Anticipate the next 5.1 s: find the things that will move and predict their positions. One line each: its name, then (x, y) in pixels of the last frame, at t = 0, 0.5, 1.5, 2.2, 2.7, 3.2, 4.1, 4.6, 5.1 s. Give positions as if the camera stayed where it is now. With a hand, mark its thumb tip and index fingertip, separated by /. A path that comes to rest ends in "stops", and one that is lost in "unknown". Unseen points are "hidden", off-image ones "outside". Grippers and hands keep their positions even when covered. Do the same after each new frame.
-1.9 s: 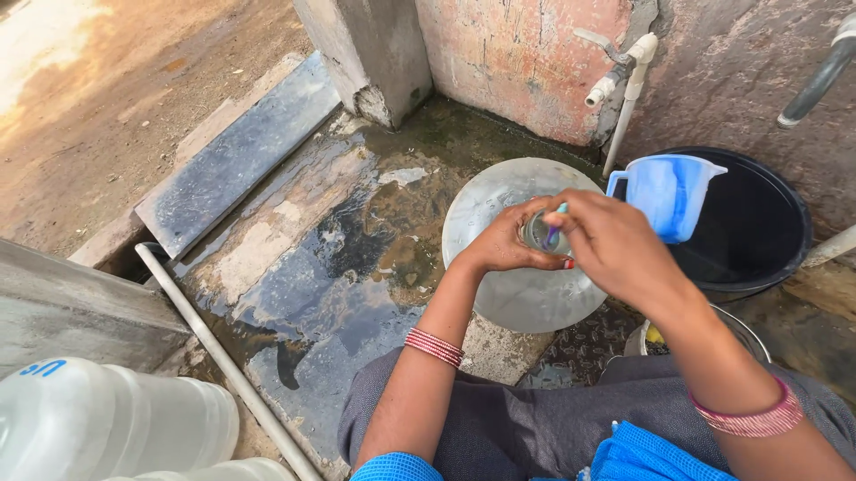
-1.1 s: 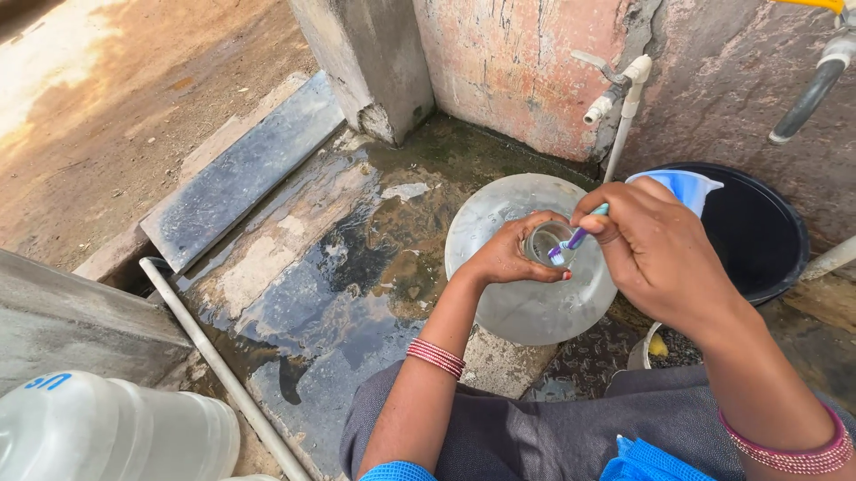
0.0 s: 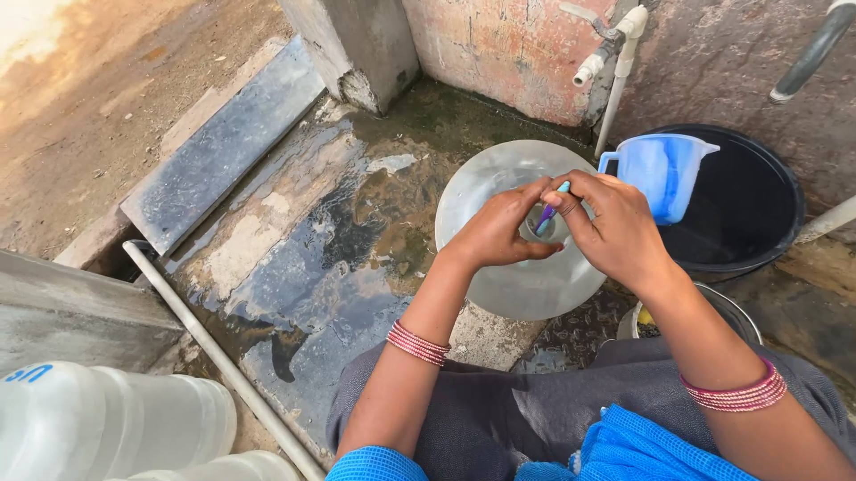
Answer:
purple and teal toothbrush: (550, 210) (588, 194) (563, 209) (571, 198) (569, 195) (562, 210) (579, 207) (582, 215) (555, 198)
large clear plastic water jug: (523, 230) (535, 230) (537, 235) (529, 232) (533, 231) (535, 229) (535, 227) (540, 231) (537, 222)
left hand: (558, 249)/(559, 181) (572, 261)/(575, 198) (573, 269)/(577, 192) (568, 256)/(569, 198) (569, 255)/(569, 197) (571, 250)/(573, 199) (570, 249)/(572, 195) (573, 254)/(578, 198) (560, 210)/(544, 174)
right hand: (549, 198)/(556, 190) (606, 172)/(592, 174) (558, 190)/(561, 192) (584, 167)/(569, 186) (583, 164)/(574, 177) (579, 189)/(571, 187) (584, 193)/(580, 195) (588, 202)/(581, 199) (552, 210)/(551, 202)

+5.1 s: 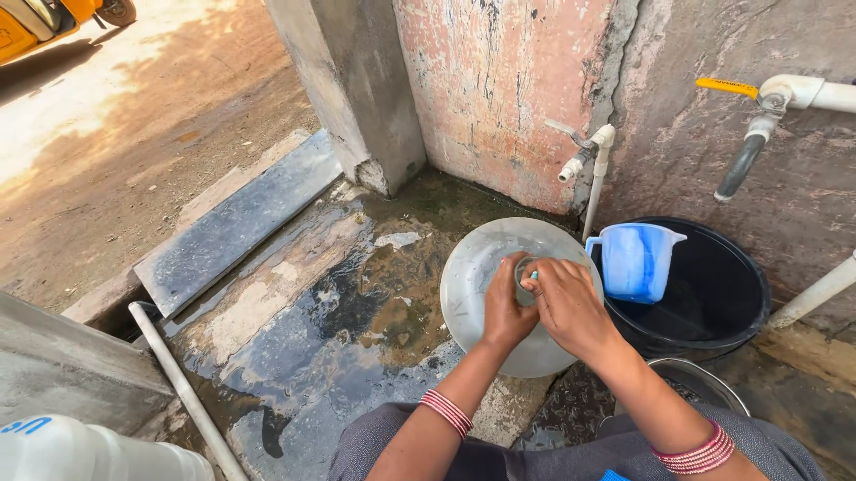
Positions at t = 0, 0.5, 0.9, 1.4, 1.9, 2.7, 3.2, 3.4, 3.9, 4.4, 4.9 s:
purple and teal toothbrush: (534, 277) (537, 276) (543, 284) (550, 287) (534, 291) (565, 300) (548, 287) (544, 294) (539, 295) (534, 298) (540, 293)
large clear plastic water jug: (520, 297) (510, 312) (513, 312) (510, 314) (514, 313) (518, 312) (517, 310) (525, 317) (522, 313) (521, 311) (514, 315)
left hand: (540, 287)/(526, 255) (558, 311)/(554, 261) (556, 313)/(554, 271) (552, 316)/(552, 277) (548, 321)/(553, 276) (551, 327)/(557, 284) (555, 319)/(546, 266) (559, 339)/(560, 269) (558, 333)/(558, 283) (560, 321)/(548, 274) (554, 330)/(554, 270)
right hand: (531, 287)/(530, 280) (535, 278)/(536, 273) (546, 271)/(544, 270) (556, 275)/(552, 278) (530, 280)/(532, 283) (570, 286)/(566, 292) (545, 278)/(546, 280) (540, 284)/(543, 283) (545, 283)/(544, 284) (533, 293)/(535, 291) (536, 280)/(541, 280)

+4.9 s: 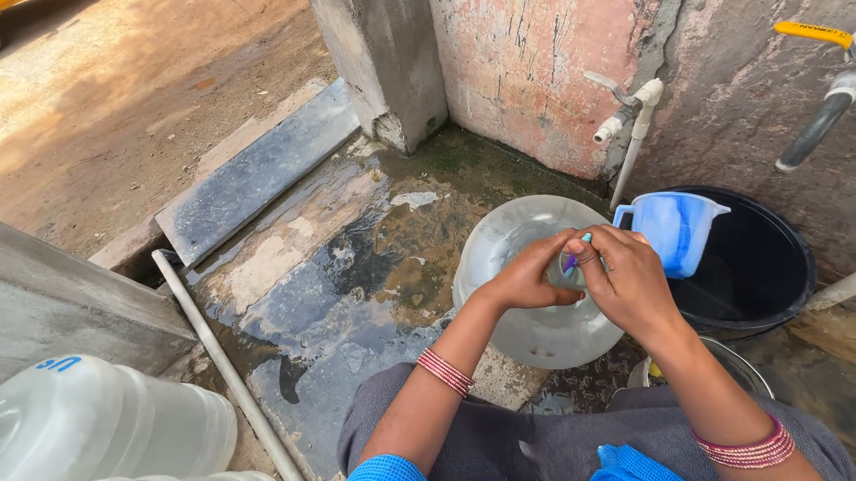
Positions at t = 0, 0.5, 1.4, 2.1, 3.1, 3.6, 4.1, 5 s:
purple and teal toothbrush: (574, 259) (619, 256) (588, 273) (569, 266) (583, 263) (578, 262) (569, 259) (613, 266)
left hand: (584, 299)/(589, 235) (588, 300)/(591, 256) (581, 304)/(587, 262) (575, 302)/(587, 241) (582, 293)/(586, 253) (582, 291)/(585, 252) (580, 285)/(572, 236) (585, 306)/(589, 263)
right hand: (572, 245)/(575, 246) (646, 230)/(628, 237) (598, 259)/(594, 265) (562, 257)/(567, 256) (586, 247)/(590, 247) (590, 249)/(592, 253) (579, 250)/(581, 248) (619, 249)/(610, 252)

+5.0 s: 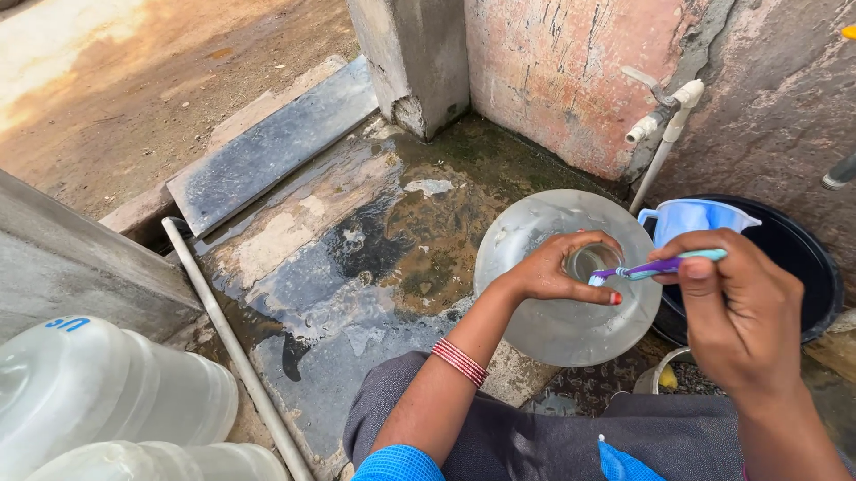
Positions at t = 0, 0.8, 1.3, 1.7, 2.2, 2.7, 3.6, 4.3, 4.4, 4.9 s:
purple and teal toothbrush: (655, 267) (593, 266) (603, 254) (598, 257) (616, 259) (606, 259) (612, 256) (603, 263) stops
left hand: (612, 306)/(619, 262) (602, 302)/(617, 256) (611, 276)/(597, 231) (606, 301)/(618, 233) (616, 295)/(616, 252) (613, 296)/(618, 249) (609, 296)/(611, 237) (625, 298)/(627, 248) (624, 298)/(624, 248) (618, 293)/(619, 246)
right hand: (667, 250)/(652, 252) (595, 256)/(590, 252) (595, 244)/(598, 242) (593, 248)/(596, 246) (631, 245)/(628, 245) (610, 246)/(610, 246) (615, 243)/(608, 246) (607, 241)/(606, 243) (618, 241)/(613, 243) (605, 246)/(606, 247)

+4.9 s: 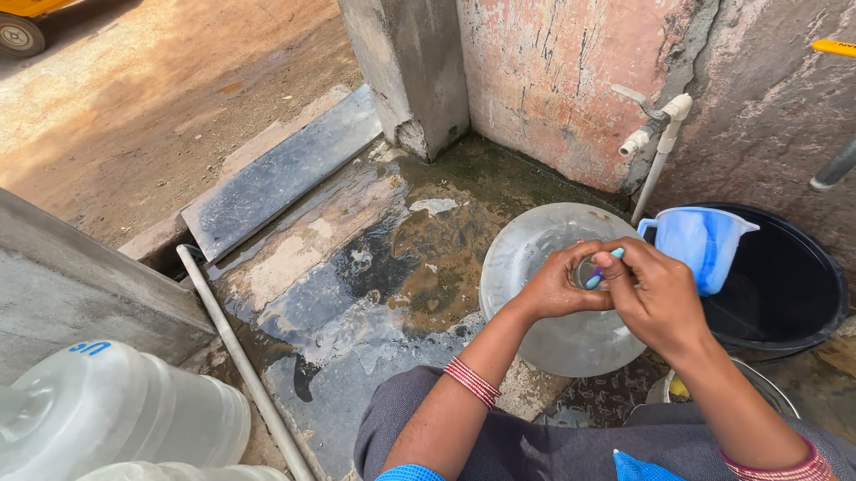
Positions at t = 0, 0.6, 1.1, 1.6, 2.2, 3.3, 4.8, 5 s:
purple and teal toothbrush: (602, 270) (607, 262) (613, 267) (608, 271) (635, 276) (648, 282) (612, 276) (631, 279)
left hand: (619, 302)/(618, 256) (607, 289)/(592, 241) (629, 319)/(626, 256) (629, 308)/(626, 258) (628, 311)/(624, 265) stops
right hand: (602, 256)/(604, 257) (612, 248)/(603, 252) (621, 250)/(611, 253) (608, 254)/(607, 255) (646, 260)/(639, 261) (657, 260)/(648, 269) (615, 261)/(612, 261) (638, 263)/(635, 267)

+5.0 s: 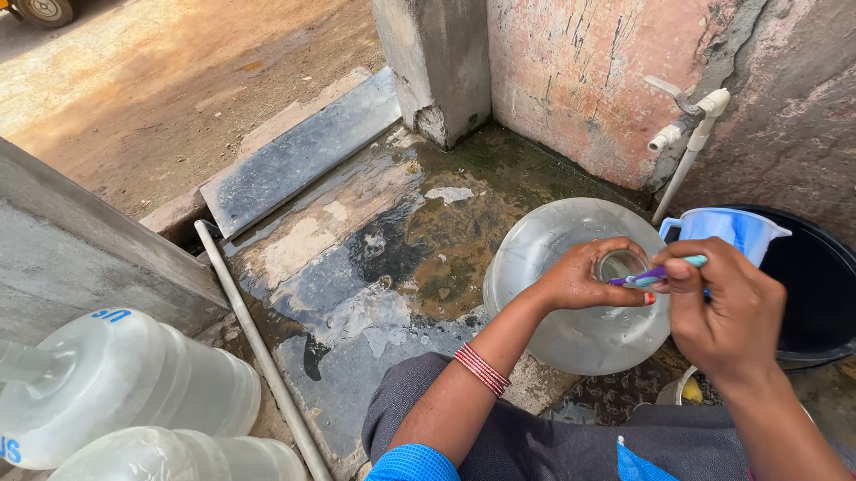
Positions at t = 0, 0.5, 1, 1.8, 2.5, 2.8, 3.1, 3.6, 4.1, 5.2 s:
purple and teal toothbrush: (655, 273) (651, 275) (664, 278) (631, 265) (624, 270) (659, 279) (653, 274) (650, 273) (636, 275) (649, 267)
left hand: (641, 304)/(643, 258) (640, 308)/(641, 268) (639, 315)/(646, 271) (640, 297)/(627, 243) (644, 319)/(646, 259) (654, 326)/(652, 279) (648, 317)/(650, 274) (641, 309)/(643, 268) (639, 303)/(639, 262) (642, 308)/(637, 264)
right hand: (664, 256)/(659, 260) (662, 261)/(655, 266) (678, 259)/(665, 265) (622, 255)/(623, 257) (623, 256)/(622, 257) (666, 257)/(662, 264) (662, 253)/(656, 261) (660, 259)/(653, 258) (640, 270)/(636, 268) (664, 249)/(653, 256)

